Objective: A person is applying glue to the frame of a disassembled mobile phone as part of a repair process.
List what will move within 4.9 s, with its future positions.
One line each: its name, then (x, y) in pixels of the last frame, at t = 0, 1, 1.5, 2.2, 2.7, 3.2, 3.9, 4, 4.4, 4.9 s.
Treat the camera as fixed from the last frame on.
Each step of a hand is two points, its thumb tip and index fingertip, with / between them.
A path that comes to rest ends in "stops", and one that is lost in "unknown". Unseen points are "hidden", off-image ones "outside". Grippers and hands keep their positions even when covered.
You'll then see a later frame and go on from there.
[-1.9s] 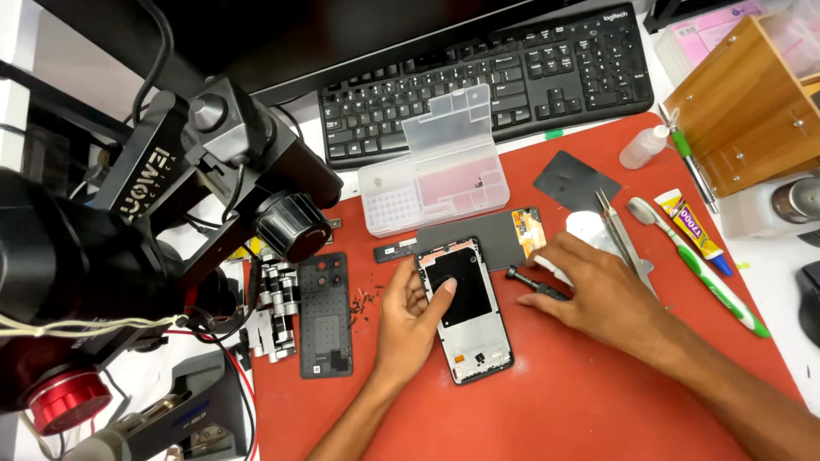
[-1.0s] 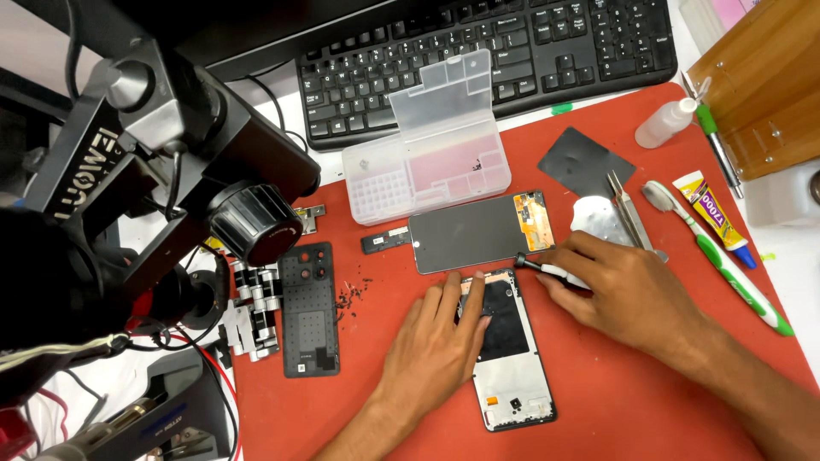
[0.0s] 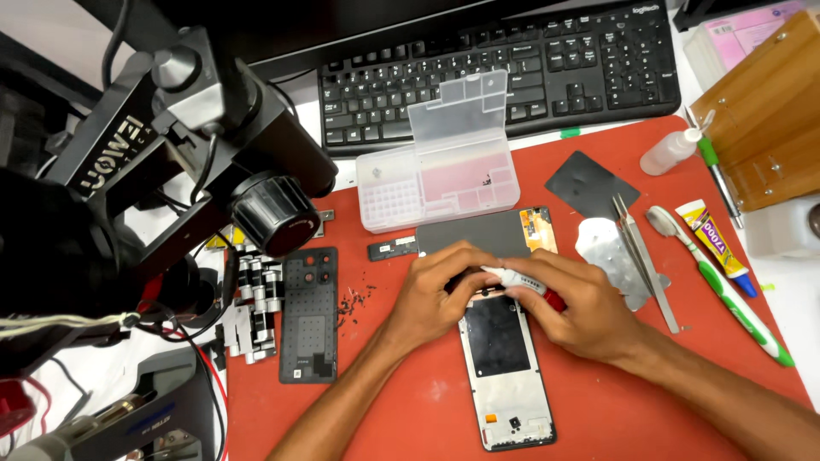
white and red glue tube: (529, 286) (515, 266) (515, 267) (515, 263) (516, 261) (517, 259) (516, 260) (518, 259) (525, 250) (547, 233)
small white glue cap: (488, 270) (472, 255) (477, 258) (485, 262) (476, 261) (477, 260) (465, 261) (462, 261) (456, 258) (478, 257)
dark precision screwdriver: (479, 289) (600, 239) stops
left hand: (499, 272)/(505, 262) (480, 257)/(478, 262) (480, 259)/(464, 286) (477, 254)/(468, 279) (482, 259)/(479, 264) (489, 270)/(479, 243) (455, 241)/(444, 291) (451, 240)/(443, 291) (445, 239)/(444, 290) (477, 261)/(479, 251)
right hand: (509, 285)/(495, 261) (523, 268)/(502, 250) (520, 265)/(508, 255) (528, 254)/(517, 255) (527, 253)/(513, 253) (529, 255)/(516, 251) (527, 256)/(516, 251) (528, 255)/(517, 250) (531, 247)/(522, 239) (546, 236)/(536, 219)

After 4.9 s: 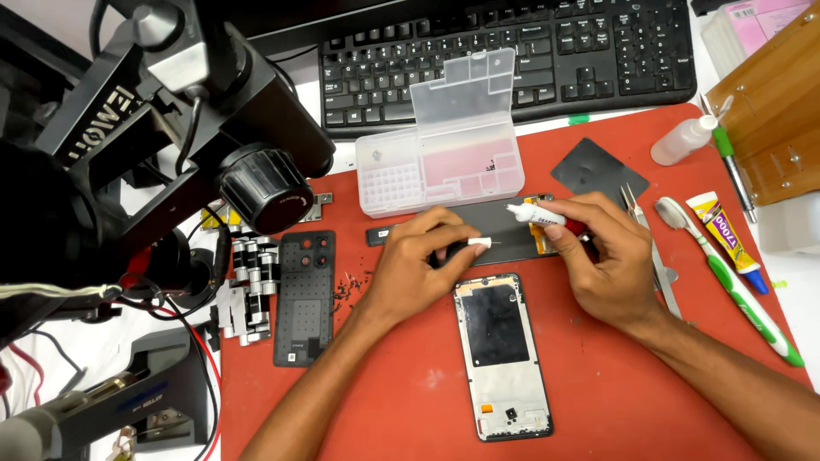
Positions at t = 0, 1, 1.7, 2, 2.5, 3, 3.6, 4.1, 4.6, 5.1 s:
phone frame with black and silver interior: (502, 357) (502, 357) (502, 357) (502, 357) (502, 357) (506, 358) (524, 366) stops
white and red glue tube: (553, 219) (608, 207) (681, 149) (683, 144) (646, 157) (589, 209) (556, 254) (535, 281) (539, 282) (541, 278)
small white glue cap: (480, 242) (485, 230) (527, 230) (543, 230) (569, 230) stops
left hand: (479, 247)/(482, 236) (482, 232)/(487, 224) (553, 214)/(568, 228) (568, 220)/(570, 220) (537, 232)/(523, 231) (477, 397)/(496, 267) (487, 390)/(483, 286) (468, 374)/(490, 289) (468, 374)/(487, 293) (471, 374)/(494, 272)
right hand: (552, 223)/(542, 204) (620, 211)/(625, 185) (685, 157)/(700, 138) (685, 156)/(698, 134) (629, 172)/(646, 152) (585, 223)/(586, 201) (562, 263)/(562, 246) (544, 279)/(536, 273) (542, 289)/(534, 279) (540, 282)/(534, 271)

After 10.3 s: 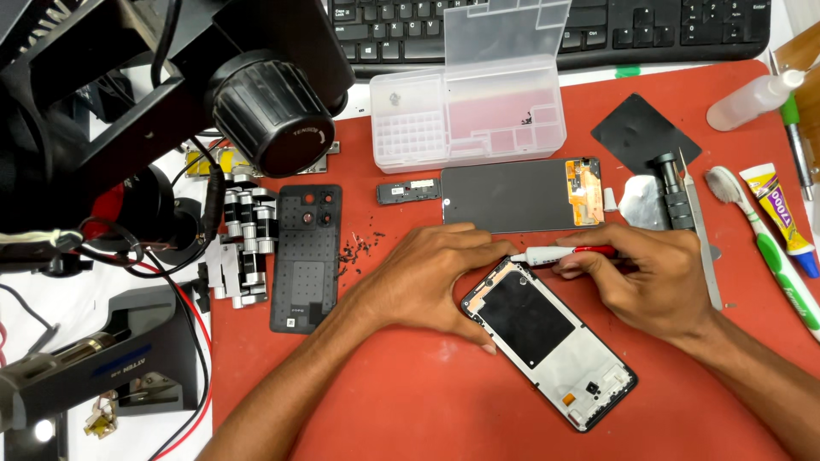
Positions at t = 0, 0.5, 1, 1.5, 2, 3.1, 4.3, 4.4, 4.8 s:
white and red glue tube: (568, 254) (568, 255) (569, 254) (571, 256) (573, 255) (576, 259) (536, 291) stops
left hand: (496, 351)/(521, 252) (496, 352)/(516, 253) (494, 354)/(519, 237) (495, 358)/(520, 229) (493, 357)/(516, 230) (508, 359)/(498, 197) (495, 373)/(464, 237) stops
right hand: (577, 243)/(565, 240) (577, 245)/(566, 242) (576, 244)/(569, 240) (579, 248)/(575, 248) (582, 249)/(579, 247) (574, 254)/(573, 245) (531, 294)/(531, 281) stops

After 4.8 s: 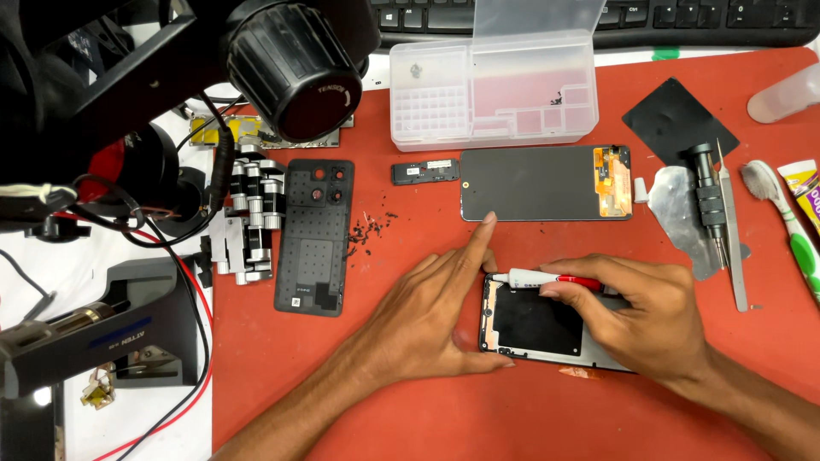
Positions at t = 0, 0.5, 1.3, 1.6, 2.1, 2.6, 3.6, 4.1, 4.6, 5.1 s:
right hand: (551, 283)/(551, 271) (554, 281)/(552, 270) (554, 282)/(553, 269) (554, 286)/(553, 275) (558, 285)/(555, 276) (562, 285)/(556, 278) (565, 284)/(564, 278) (575, 281)/(567, 277) stops

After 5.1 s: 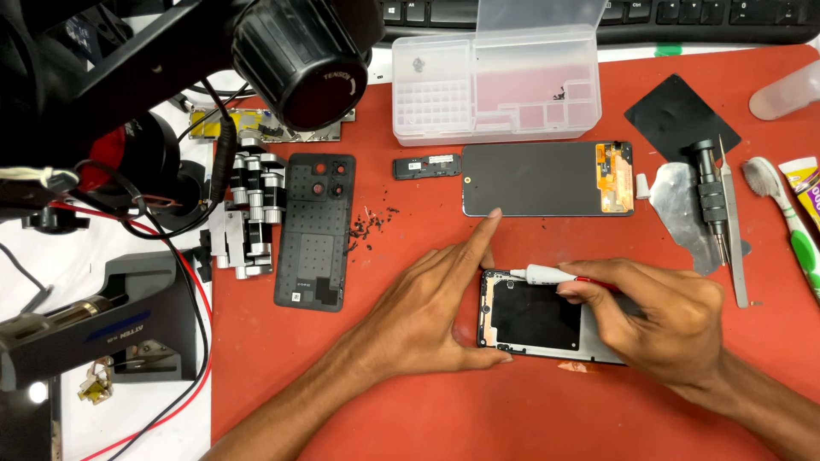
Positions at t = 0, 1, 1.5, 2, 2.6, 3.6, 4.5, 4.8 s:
left hand: (506, 360)/(491, 214) (501, 358)/(493, 216) (499, 362)/(495, 224) (502, 361)/(497, 261) (495, 360)/(492, 273) stops
right hand: (576, 277)/(572, 270) (576, 276)/(573, 269) (575, 276)/(573, 271) (575, 276)/(574, 271) (577, 273)/(576, 271) (582, 271)/(578, 271) (587, 270)/(583, 268) (592, 269)/(585, 267)

